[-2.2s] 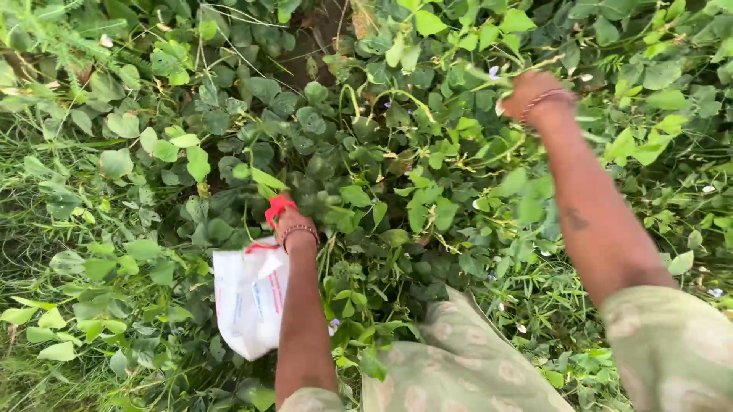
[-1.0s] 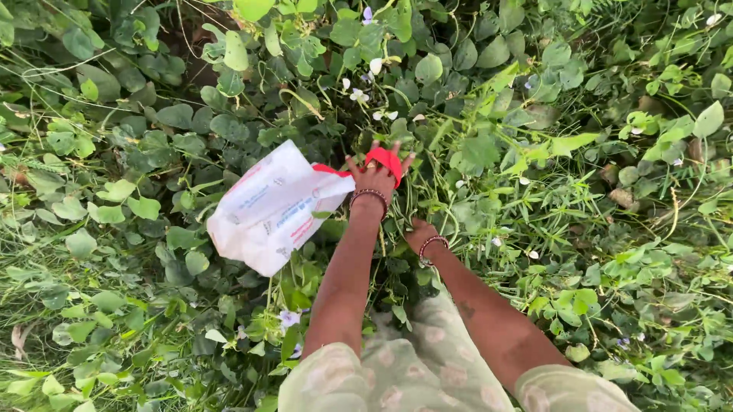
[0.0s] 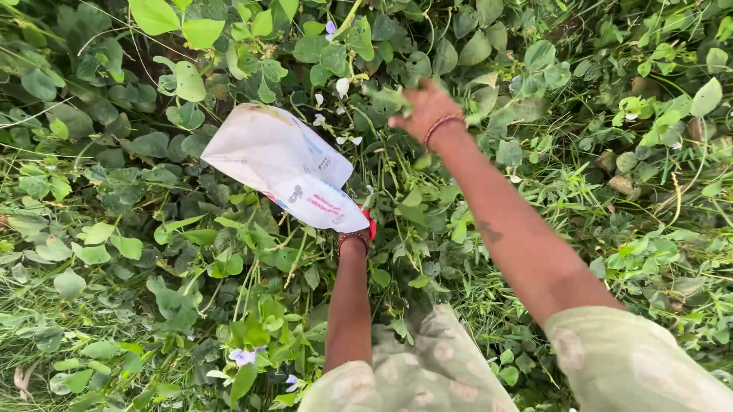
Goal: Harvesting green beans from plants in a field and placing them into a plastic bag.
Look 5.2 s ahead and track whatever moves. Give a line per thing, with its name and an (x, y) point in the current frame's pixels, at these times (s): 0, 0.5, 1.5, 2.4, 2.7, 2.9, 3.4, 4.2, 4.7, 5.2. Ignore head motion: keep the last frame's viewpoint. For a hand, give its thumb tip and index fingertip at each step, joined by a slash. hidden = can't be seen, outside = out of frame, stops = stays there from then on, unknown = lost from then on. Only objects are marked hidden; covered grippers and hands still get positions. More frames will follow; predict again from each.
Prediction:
white bag with red handles: (281, 164) (291, 161) (315, 155) (309, 161) (302, 155) (296, 162) (362, 262) (424, 256) (457, 311) (537, 283)
bunch of long green beans: hidden hidden hidden (425, 120) (457, 126) (501, 137) (511, 206) (531, 184) outside (672, 281)
left hand: (362, 237)/(377, 223) (390, 206)/(415, 181) (338, 211)/(351, 182) (390, 211)/(401, 185) (389, 229)/(399, 204) (400, 229)/(398, 210) (398, 306)/(378, 228) (425, 367)/(400, 335) (423, 227)/(410, 207) (491, 164)/(499, 136)
right hand: (395, 124)/(411, 101) (419, 214)/(416, 191) (366, 118)/(383, 97) (412, 156)/(405, 148) (445, 136)/(457, 134) (502, 126)/(504, 139) (495, 197)/(510, 179) (506, 191)/(507, 165) outside outside

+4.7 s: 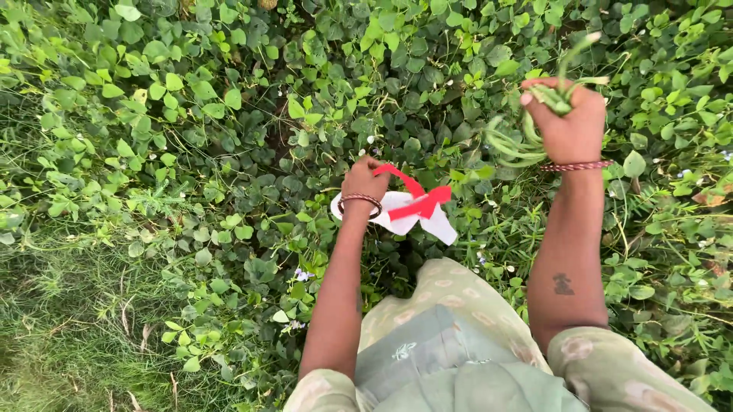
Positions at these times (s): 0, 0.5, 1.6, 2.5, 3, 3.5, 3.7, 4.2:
white bag with red handles: (403, 213) (423, 183) (435, 160) (439, 140) (499, 126) (417, 167) (397, 170) (304, 189)
bunch of long green beans: (538, 120) (459, 172) (539, 131) (522, 157) (470, 165) (407, 174) (383, 180) (302, 195)
left hand: (385, 169)/(382, 162) (395, 132)/(403, 130) (433, 154)/(420, 151) (488, 159)/(499, 127) (469, 137)/(462, 87) (363, 181)/(354, 136) (321, 208)/(310, 160) (226, 192)/(203, 165)
right hand: (518, 102)/(523, 91) (474, 128)/(469, 131) (591, 87)/(585, 92) (548, 113)/(546, 118) (455, 167)/(446, 143) (445, 191)/(434, 174) (475, 159)/(475, 138) (362, 191)/(368, 182)

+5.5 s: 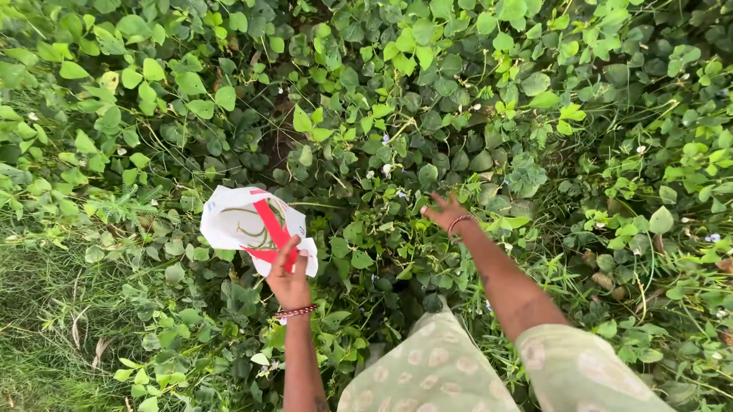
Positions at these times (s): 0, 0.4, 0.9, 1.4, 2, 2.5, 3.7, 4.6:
white bag with red handles: (254, 227) (278, 251) (301, 220) (320, 194) (325, 183) (322, 184) (318, 221) (316, 350)
bunch of long green beans: (258, 225) (283, 251) (301, 224) (323, 189) (323, 181) (321, 186) (321, 224) hidden
pair of long green bean pods: hidden hidden hidden hidden hidden (425, 149) (526, 131) (384, 316)
left hand: (302, 253)/(293, 238) (337, 256)/(330, 241) (350, 238)/(343, 220) (357, 219)/(342, 207) (363, 221)/(355, 213) (364, 223)/(354, 214) (317, 257)/(319, 230) (324, 386)/(324, 308)
right hand: (421, 211)/(431, 194) (410, 285)/(413, 267) (433, 274)/(438, 249) (431, 181)/(426, 183) (408, 144)/(412, 118) (433, 158)/(442, 167) (552, 182)/(527, 181) (392, 339)/(408, 331)

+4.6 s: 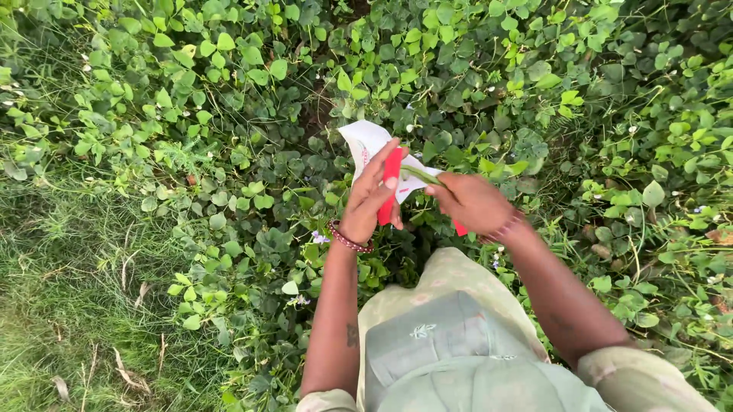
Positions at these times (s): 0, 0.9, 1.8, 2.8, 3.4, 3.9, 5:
white bag with red handles: (384, 162) (386, 200) (398, 182) (339, 91) (361, 105) (354, 160) (337, 126)
pair of long green bean pods: (424, 176) hidden (407, 187) (336, 95) (363, 113) hidden hidden
left hand: (390, 179)/(389, 140) (433, 233)/(438, 197) (394, 192)/(387, 161) (330, 122)/(312, 109) (392, 147)/(380, 132) (424, 208)/(404, 186) (377, 133)/(353, 119)
right hand: (430, 189)/(440, 193) (412, 232)/(417, 237) (443, 211)/(441, 210) (438, 166)/(445, 153) (445, 238)/(449, 236) (446, 204)/(448, 196) (432, 193)/(414, 184)

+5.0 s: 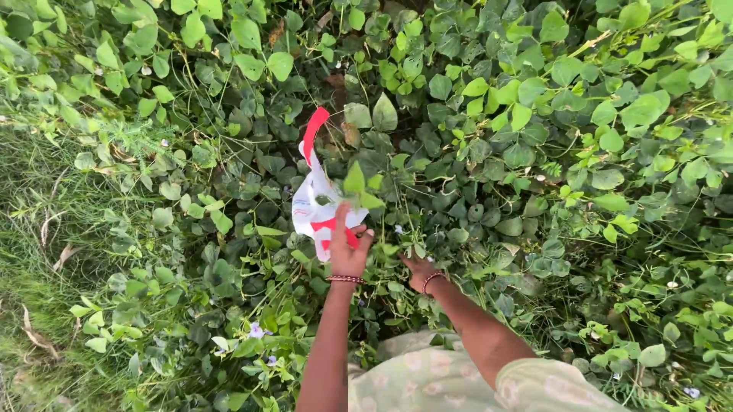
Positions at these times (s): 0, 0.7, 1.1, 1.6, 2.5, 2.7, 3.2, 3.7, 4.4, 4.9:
white bag with red handles: (323, 206) (324, 202) (310, 216) (319, 202) (330, 214) (324, 216) (325, 216) (329, 213) (340, 181) (327, 239)
left hand: (371, 233)/(347, 202) (395, 269)/(390, 245) (337, 288)/(344, 274) (390, 261)/(388, 236) (404, 290)/(394, 265) (398, 290)/(391, 268) (400, 289)/(392, 267) (394, 271)/(388, 263) (383, 172)/(363, 143) (398, 247)/(365, 227)
right hand: (418, 280)/(402, 256) (400, 288)/(393, 272) (445, 201)/(460, 181) (386, 275)/(399, 250) (457, 218)/(451, 220) (483, 231)/(480, 225) (453, 240)/(462, 225) (406, 262)/(421, 253) (399, 268)/(411, 253) (402, 290)/(398, 278)

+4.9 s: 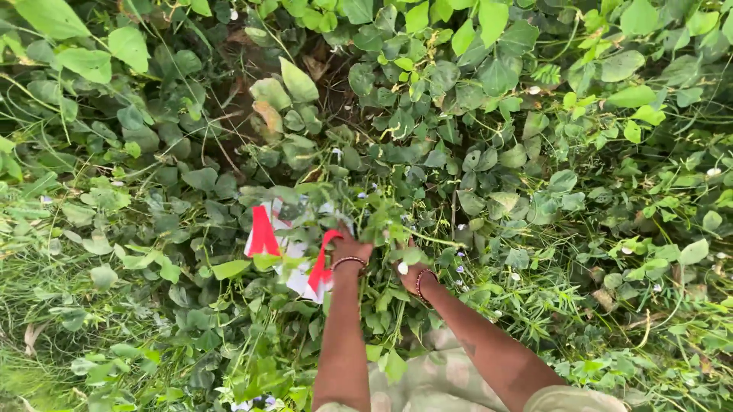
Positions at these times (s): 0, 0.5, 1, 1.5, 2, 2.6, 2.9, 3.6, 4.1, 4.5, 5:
white bag with red handles: (292, 250) (290, 246) (294, 246) (292, 245) (290, 241) (291, 246) (287, 251) (274, 242) (312, 184) (305, 209) (291, 208)
left hand: (378, 234)/(335, 218) (398, 260)/(364, 230) (398, 256)/(350, 236) (395, 257)/(348, 240) (370, 249)/(347, 229) (398, 238)/(380, 221) (389, 237)/(373, 222) (374, 238)/(365, 201) (454, 135)/(435, 94) (439, 199)/(427, 172) (405, 210)/(406, 179)
right hand: (399, 270)/(392, 257) (421, 256)/(420, 236) (365, 63)/(330, 30) (455, 187)/(461, 160) (392, 261)/(394, 231) (449, 130)/(442, 106) outside (432, 201)/(429, 198) (435, 225)/(434, 216) (423, 238)/(430, 224) (567, 67)/(617, 27)

